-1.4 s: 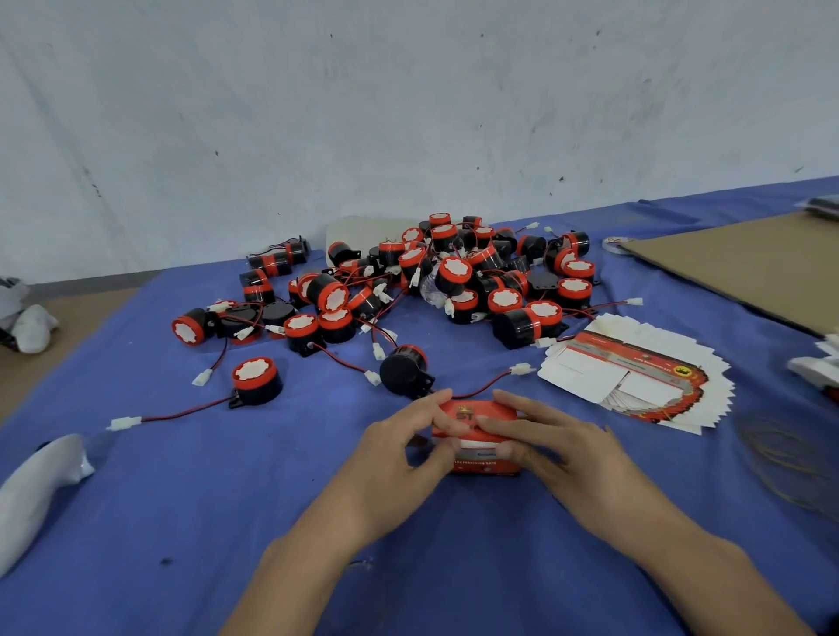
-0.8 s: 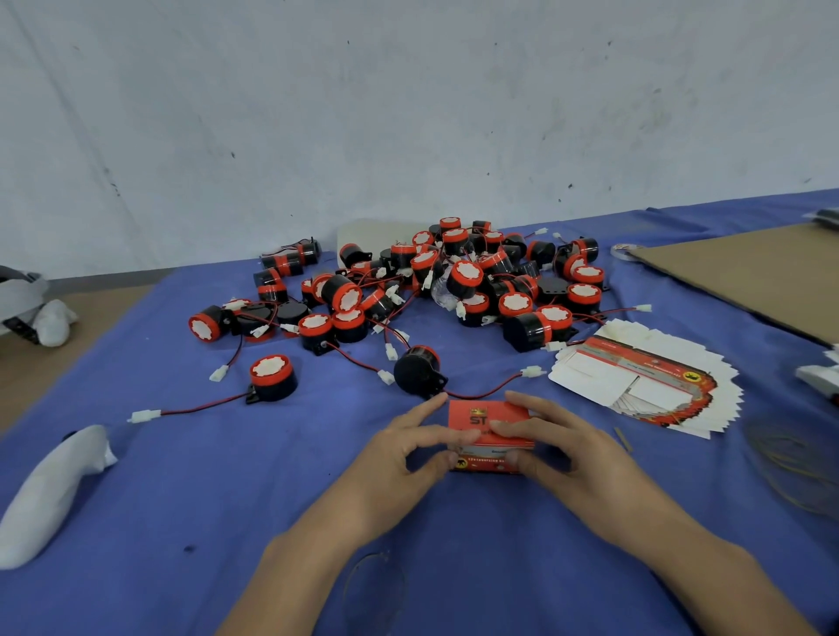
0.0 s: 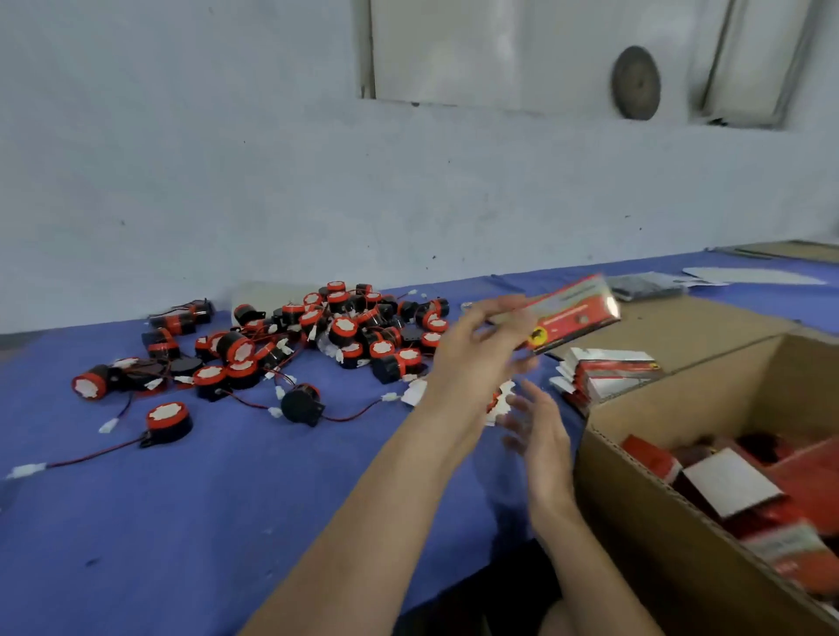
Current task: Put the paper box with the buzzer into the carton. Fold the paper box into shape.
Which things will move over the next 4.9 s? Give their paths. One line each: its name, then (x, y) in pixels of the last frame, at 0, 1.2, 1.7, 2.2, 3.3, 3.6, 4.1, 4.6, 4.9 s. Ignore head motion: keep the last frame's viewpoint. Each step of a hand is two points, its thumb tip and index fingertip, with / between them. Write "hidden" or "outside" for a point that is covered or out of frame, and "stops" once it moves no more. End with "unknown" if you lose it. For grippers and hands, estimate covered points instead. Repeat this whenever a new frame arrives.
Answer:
red printed paper box: (572, 315) (740, 599) (740, 599) hidden hidden hidden hidden hidden hidden
red and white paper box: (422, 391) (422, 391) (422, 391) (452, 382) (376, 385) (352, 369) (365, 362) (378, 355) (349, 360)
right hand: (536, 394)/(515, 379) (473, 392)/(475, 369) (463, 333)/(460, 319) (422, 404)/(441, 373) (392, 372)/(413, 348) (392, 344)/(385, 331) (403, 338)/(373, 349) (408, 373)/(401, 345) (373, 411)/(349, 378)

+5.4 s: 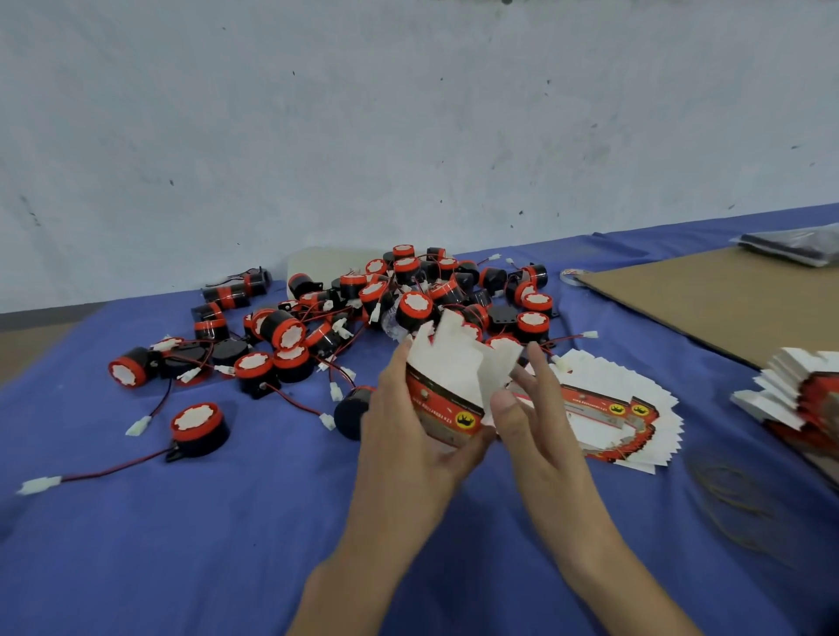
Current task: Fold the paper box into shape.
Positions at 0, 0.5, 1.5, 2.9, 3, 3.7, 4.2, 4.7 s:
red and white paper box: (455, 386) (504, 393) (463, 412) (454, 445) (454, 450) (470, 444) (472, 448) (467, 451)
left hand: (506, 429)/(428, 340) (459, 384)/(464, 359) (391, 369)/(452, 382) (434, 389)/(456, 356) (441, 389)/(463, 385) (432, 374)/(465, 359) (477, 428)/(469, 388) (466, 434)/(479, 387)
right hand: (497, 402)/(511, 337) (559, 370)/(536, 364) (552, 351)/(522, 336) (488, 415)/(466, 430) (474, 416)/(462, 393) (476, 434)/(466, 417) (431, 486)/(462, 374) (437, 480)/(467, 370)

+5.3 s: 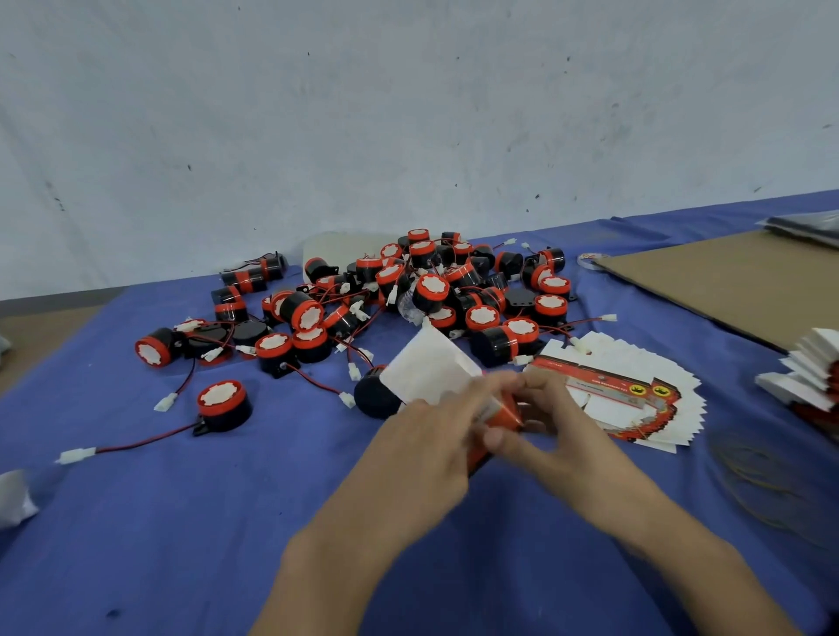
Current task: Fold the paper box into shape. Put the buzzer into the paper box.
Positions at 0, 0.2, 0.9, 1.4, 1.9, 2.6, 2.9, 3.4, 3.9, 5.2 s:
red and white paper box: (459, 400) (481, 427) (501, 434) (501, 434) (501, 434) (501, 434) (501, 434) (491, 445) (488, 416) (488, 433)
black and red wired buzzer: (374, 395) (374, 395) (355, 312) (531, 319) (568, 306) (527, 336) (447, 309) (472, 374) (478, 414) (480, 434)
left hand: (476, 421)/(522, 363) (447, 386)/(479, 338) (356, 314)/(360, 279) (523, 331)/(518, 265) (508, 297)/(514, 303) (521, 349)/(525, 290) (432, 292)/(443, 258) (456, 342)/(460, 315) (458, 416)/(450, 398) (433, 430)/(453, 413)
right hand: (488, 438)/(494, 387) (481, 477)/(495, 382) (574, 354)/(577, 308) (504, 360)/(541, 291) (601, 306)/(552, 297) (512, 338)/(456, 323) (552, 357)/(534, 340) (470, 450)/(486, 359) (445, 453)/(491, 398) (515, 424)/(506, 411)

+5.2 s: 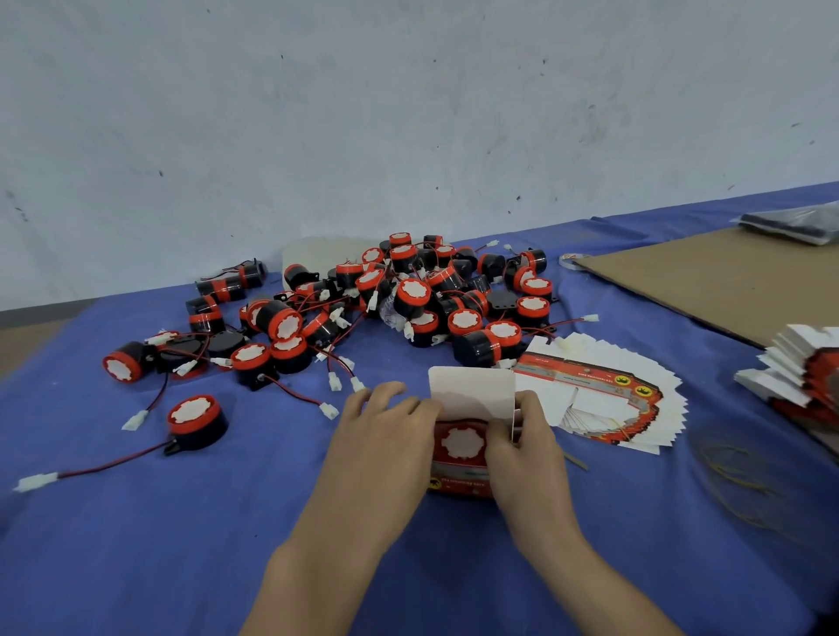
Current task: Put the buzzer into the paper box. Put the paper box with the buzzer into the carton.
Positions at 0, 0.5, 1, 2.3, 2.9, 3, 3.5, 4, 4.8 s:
red and white paper box: (468, 443) (478, 445) (477, 446) (480, 452) (474, 467) (476, 474) (480, 486) stops
black and red wired buzzer: (461, 443) (472, 448) (472, 449) (479, 449) hidden hidden hidden hidden hidden
left hand: (413, 440)/(434, 422) (437, 455)/(453, 433) (424, 486)/(457, 441) (385, 413)/(402, 393) (428, 433)/(454, 438) (414, 442)/(457, 443) (466, 489)/(477, 443) (458, 477)/(465, 466) (477, 511)/(473, 498)
right hand: (497, 431)/(487, 419) (503, 438)/(484, 397) (500, 436)/(484, 401) (535, 404)/(522, 382) (494, 442)/(483, 407) (501, 444)/(475, 430) (494, 485)/(473, 440) (497, 479)/(471, 452) (504, 502)/(472, 467)

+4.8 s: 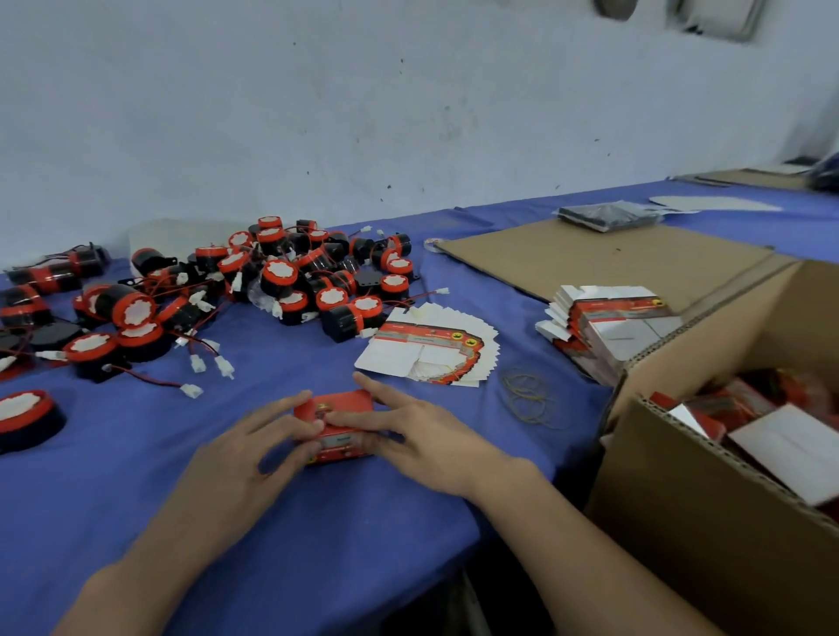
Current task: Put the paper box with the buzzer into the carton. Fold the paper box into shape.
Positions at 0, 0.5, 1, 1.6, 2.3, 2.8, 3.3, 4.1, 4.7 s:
red and white paper box: (336, 426) (465, 293) hidden hidden hidden hidden hidden hidden hidden
red and white paper box: (418, 350) (418, 350) (418, 350) (418, 350) (410, 349) (343, 345) (307, 336) (268, 356) (240, 364)
left hand: (324, 440)/(325, 435) (437, 278)/(439, 266) outside (251, 391)/(255, 377) (271, 361)/(274, 346) (345, 365)/(362, 339) (330, 343)/(347, 324) (247, 335)/(298, 339) (207, 344)/(251, 351)
right hand: (352, 434)/(324, 410) (518, 298)/(471, 298) (473, 345)/(476, 355) (361, 351)/(361, 323) (360, 362)/(376, 351) (353, 312)/(342, 329) (321, 307)/(311, 293) (320, 318)/(305, 285) (246, 400)/(267, 316)

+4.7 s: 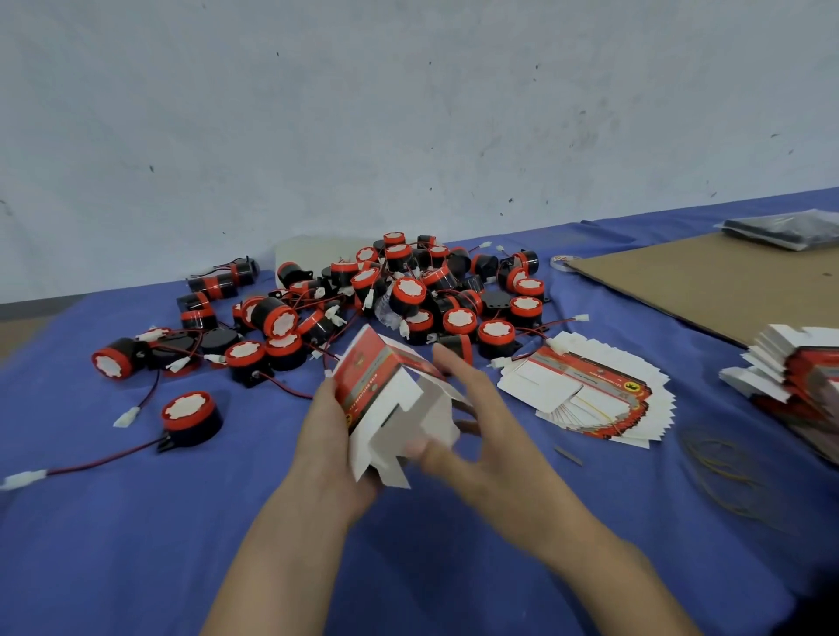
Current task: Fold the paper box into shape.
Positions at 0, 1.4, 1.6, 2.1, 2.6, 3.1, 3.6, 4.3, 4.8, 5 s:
red and white paper box: (395, 403) (459, 369) (459, 378) (456, 374) (439, 386) (437, 418) (462, 413) (457, 421) (444, 420) (409, 375)
left hand: (353, 369)/(396, 382) (435, 445)/(447, 339) (436, 456)/(451, 349) (488, 431)/(423, 326) (441, 389)/(444, 337) (427, 403)/(432, 367) (419, 359)/(459, 343) (434, 380)/(469, 378) (403, 370)/(437, 359) (457, 423)/(462, 364)
right hand: (408, 452)/(426, 351) (520, 345)/(488, 353) (508, 372)/(476, 382) (548, 322)/(490, 352) (466, 361)/(447, 307) (441, 387)/(429, 376) (470, 414)/(449, 383) (459, 405)/(457, 337) (446, 429)/(434, 350) (473, 395)/(443, 374)

